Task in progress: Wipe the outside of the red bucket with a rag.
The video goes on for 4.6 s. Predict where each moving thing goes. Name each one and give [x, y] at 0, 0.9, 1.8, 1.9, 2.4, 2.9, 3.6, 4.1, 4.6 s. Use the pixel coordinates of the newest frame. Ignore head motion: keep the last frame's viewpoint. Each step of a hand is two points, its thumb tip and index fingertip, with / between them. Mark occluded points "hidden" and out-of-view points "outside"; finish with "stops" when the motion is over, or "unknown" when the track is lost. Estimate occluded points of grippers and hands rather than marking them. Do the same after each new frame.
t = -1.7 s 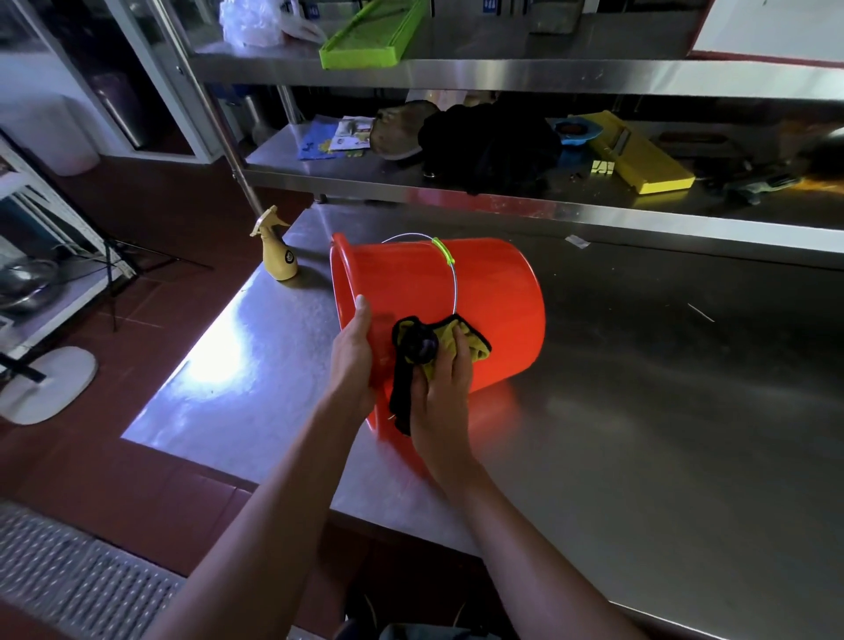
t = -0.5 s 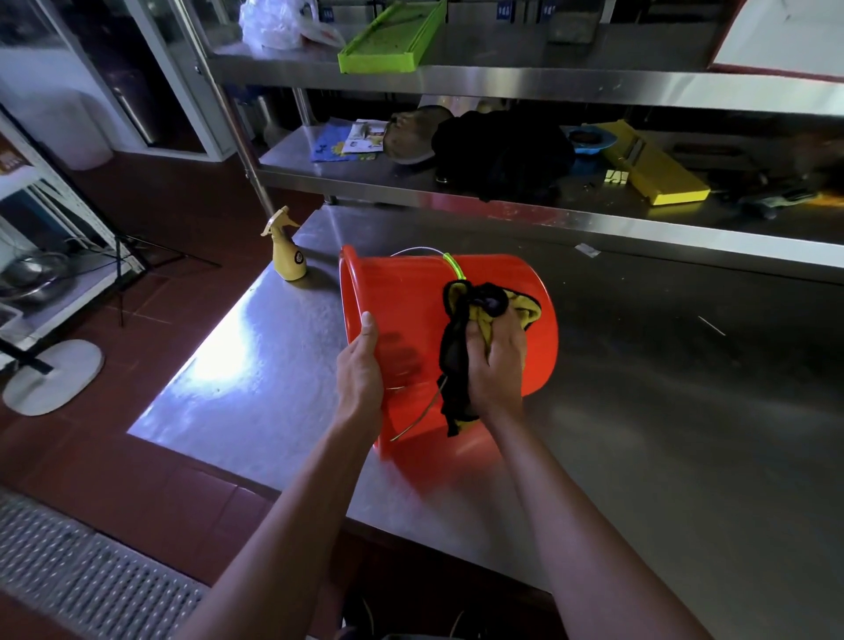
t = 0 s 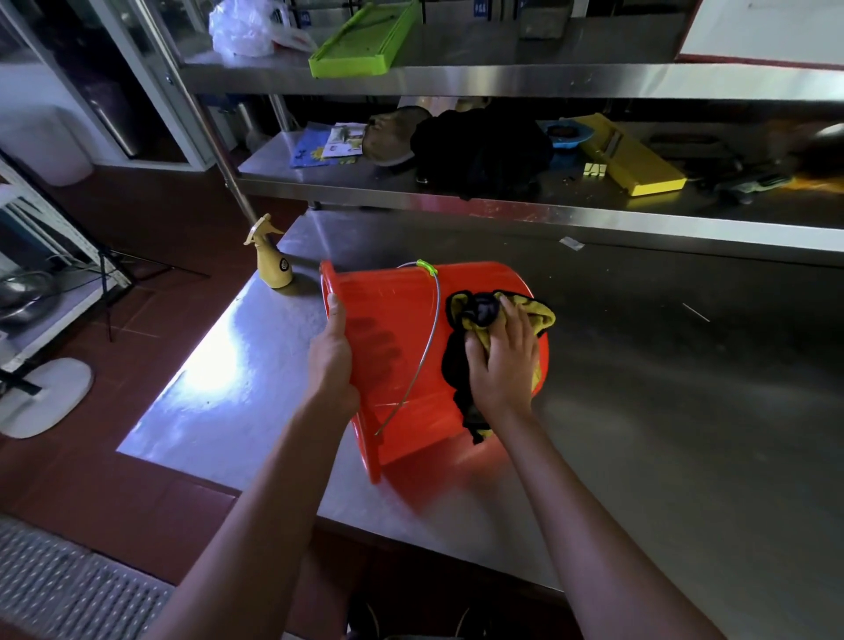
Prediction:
red plastic bucket: [429, 359] [416, 336] [431, 367] [429, 365] [425, 350] [427, 350] [429, 354] [427, 349] [428, 347]
yellow and black rag: [492, 343] [423, 333] [401, 360] [400, 356] [393, 336] [398, 347] [509, 346] [443, 361] [396, 350]
left hand: [345, 289]/[381, 319] [331, 331]/[360, 352] [325, 303]/[364, 326] [329, 325]/[361, 329] [333, 338]/[342, 318] [328, 339]/[347, 323] [328, 338]/[336, 323] [331, 322]/[337, 312] [333, 321]/[347, 309]
right hand: [474, 332]/[491, 308] [396, 340]/[406, 312] [369, 364]/[371, 331] [367, 357]/[371, 325] [359, 332]/[359, 305] [367, 347]/[377, 315] [505, 330]/[518, 318] [410, 377]/[420, 340] [367, 359]/[369, 321]

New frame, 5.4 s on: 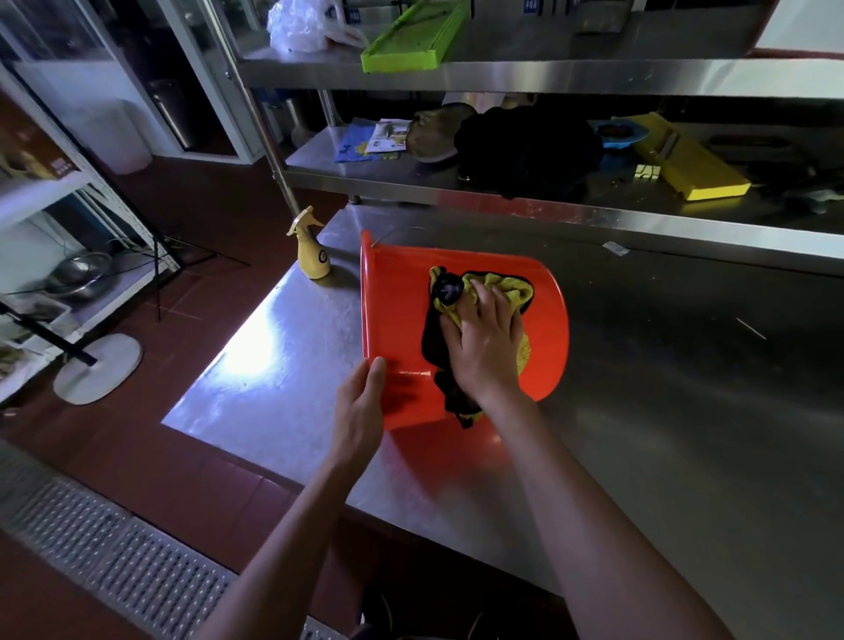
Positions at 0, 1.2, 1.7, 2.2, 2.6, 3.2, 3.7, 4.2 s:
red plastic bucket: [460, 335] [443, 347] [446, 345] [449, 345] [444, 339] [441, 332] [438, 332] [460, 349]
yellow and black rag: [475, 327] [405, 330] [494, 339] [518, 342] [427, 335] [413, 331] [419, 345] [425, 341]
left hand: [378, 359]/[396, 372] [343, 331]/[335, 301] [351, 329]/[346, 293] [354, 319]/[343, 284] [355, 306]/[344, 284] [362, 366]/[348, 321] [361, 351]/[348, 309] [358, 323]/[355, 298]
right hand: [445, 313]/[456, 298] [366, 336]/[369, 304] [468, 335]/[484, 314] [492, 337]/[507, 318] [394, 349]/[397, 310] [375, 340]/[383, 306] [395, 367]/[401, 325] [389, 341]/[404, 311]

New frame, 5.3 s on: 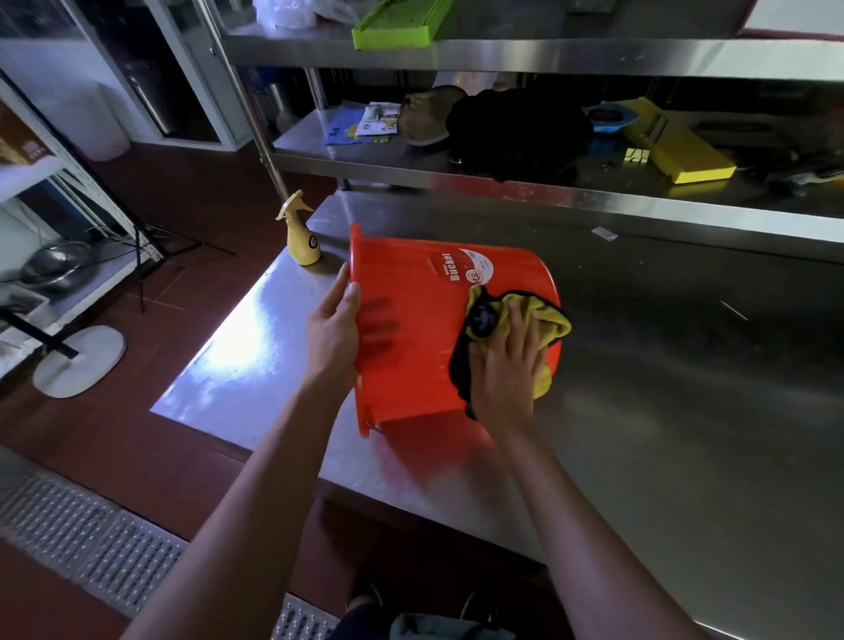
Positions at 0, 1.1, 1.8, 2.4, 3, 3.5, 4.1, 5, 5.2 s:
red plastic bucket: [452, 329] [445, 299] [440, 305] [423, 323] [436, 321] [429, 323] [414, 318] [435, 295] [447, 297]
yellow and black rag: [505, 338] [413, 305] [507, 326] [508, 326] [512, 312] [520, 335] [528, 351] [547, 329] [546, 333]
left hand: [356, 283]/[351, 264] [357, 324]/[367, 306] [352, 314]/[363, 301] [315, 299]/[333, 292] [339, 284]/[343, 264] [459, 313]/[472, 291] [518, 294]/[522, 268] [523, 281]/[514, 268] [528, 280]/[509, 276]
right hand: [477, 341]/[500, 311] [382, 315]/[392, 278] [492, 322]/[513, 302] [493, 312]/[503, 286] [490, 277]/[499, 271] [524, 294]/[528, 297] [528, 335]/[547, 321] [552, 299]/[556, 297] [549, 302]/[551, 294]

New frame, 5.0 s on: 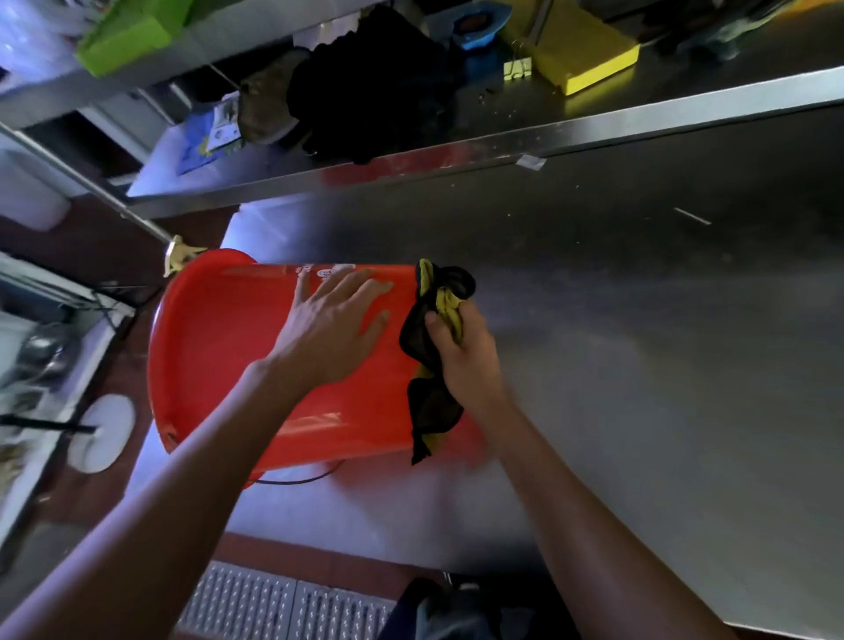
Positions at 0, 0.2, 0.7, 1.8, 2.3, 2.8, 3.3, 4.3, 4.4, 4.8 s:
red plastic bucket: [283, 366] [296, 365] [320, 345] [337, 332] [331, 338] [322, 345] stops
yellow and black rag: [434, 354] [441, 353] [438, 332] [439, 345] [442, 353] [437, 350] [427, 313] [437, 391] [436, 400] [437, 427]
left hand: [385, 310]/[383, 287] [395, 303]/[380, 298] [395, 301]/[387, 274] [394, 302]/[387, 278] [396, 300]/[388, 278] [396, 304]/[388, 279] [391, 313]/[381, 288] [395, 297]/[387, 275] stops
right hand: [431, 315]/[435, 311] [436, 314]/[435, 303] [423, 319]/[433, 272] [425, 309]/[417, 325] [432, 335]/[428, 312] [432, 316]/[431, 301] [426, 311]/[417, 285] [433, 357]/[433, 335] [432, 367]/[432, 341] [433, 386]/[427, 360]

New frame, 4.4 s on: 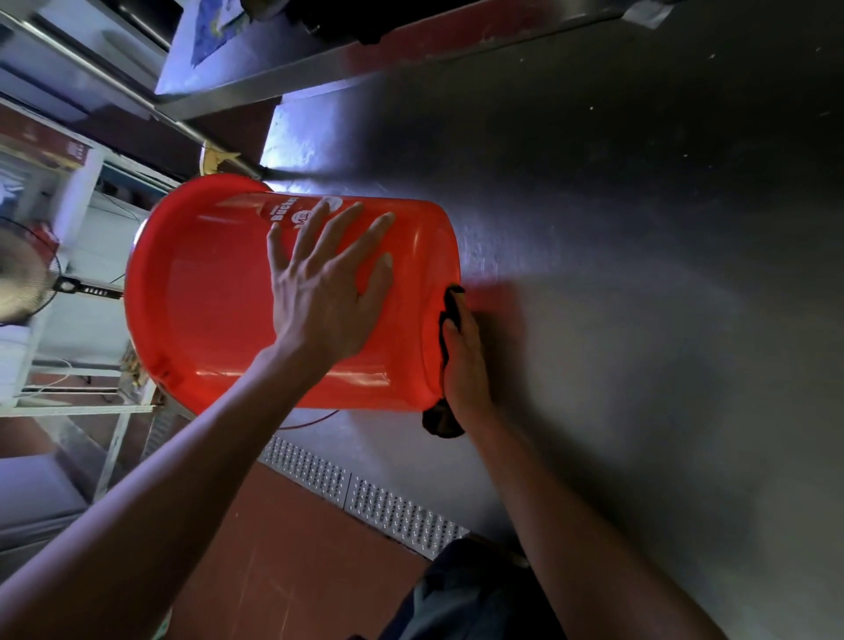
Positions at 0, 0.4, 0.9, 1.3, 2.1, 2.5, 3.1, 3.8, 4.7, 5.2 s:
red plastic bucket: [293, 301] [294, 304] [293, 308] [292, 311] [289, 307] [287, 301] [291, 305] [288, 309] [282, 309] [264, 323]
yellow and black rag: [446, 359] [435, 392] [420, 337] [425, 347] [432, 298] [445, 283] [436, 370] [420, 365] [442, 303] [434, 322]
left hand: [382, 248]/[382, 213] [384, 247]/[382, 213] [379, 247]/[379, 213] [378, 249]/[380, 214] [376, 261]/[377, 226] [367, 261]/[367, 225] [372, 258]/[372, 222] [374, 258]/[374, 222] [364, 278]/[361, 239] [363, 282]/[360, 237]
right hand: [446, 321]/[450, 290] [434, 350]/[435, 316] [418, 295]/[424, 251] [427, 317]/[432, 274] [433, 259]/[442, 223] [438, 238]/[434, 212] [434, 329]/[443, 297] [421, 328]/[427, 288] [435, 247]/[434, 224] [410, 281]/[417, 237]

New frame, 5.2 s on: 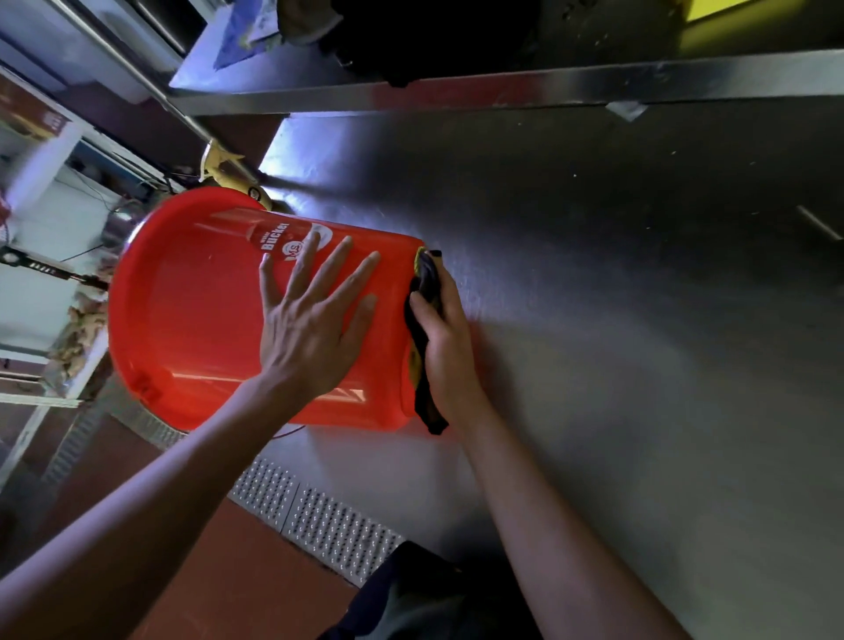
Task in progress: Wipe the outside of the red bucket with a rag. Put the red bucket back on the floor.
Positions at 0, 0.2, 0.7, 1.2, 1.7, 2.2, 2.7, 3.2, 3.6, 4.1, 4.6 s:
red plastic bucket: [266, 317] [259, 319] [226, 331] [215, 333] [201, 392] [167, 411] [156, 426] [233, 430] [331, 410] [273, 418] [18, 445]
yellow and black rag: [423, 339] [454, 366] [564, 402] [564, 414] stops
left hand: [367, 292]/[368, 251] [373, 287]/[372, 251] [366, 314]/[377, 293] [303, 273]/[318, 247] [97, 317]/[101, 290] [87, 370]/[107, 354] [108, 393]/[104, 339] [187, 367]/[212, 332] [262, 392]/[249, 352] [194, 425]/[166, 377] outside
right hand: [408, 298]/[419, 259] [435, 327]/[450, 287] [526, 390]/[533, 359] [358, 339]/[377, 286] [240, 334]/[251, 291] [103, 335]/[126, 297] [73, 322]/[95, 283] [240, 334]/[273, 251] [363, 386]/[412, 304] [389, 435]/[386, 341] [104, 420]/[94, 357]

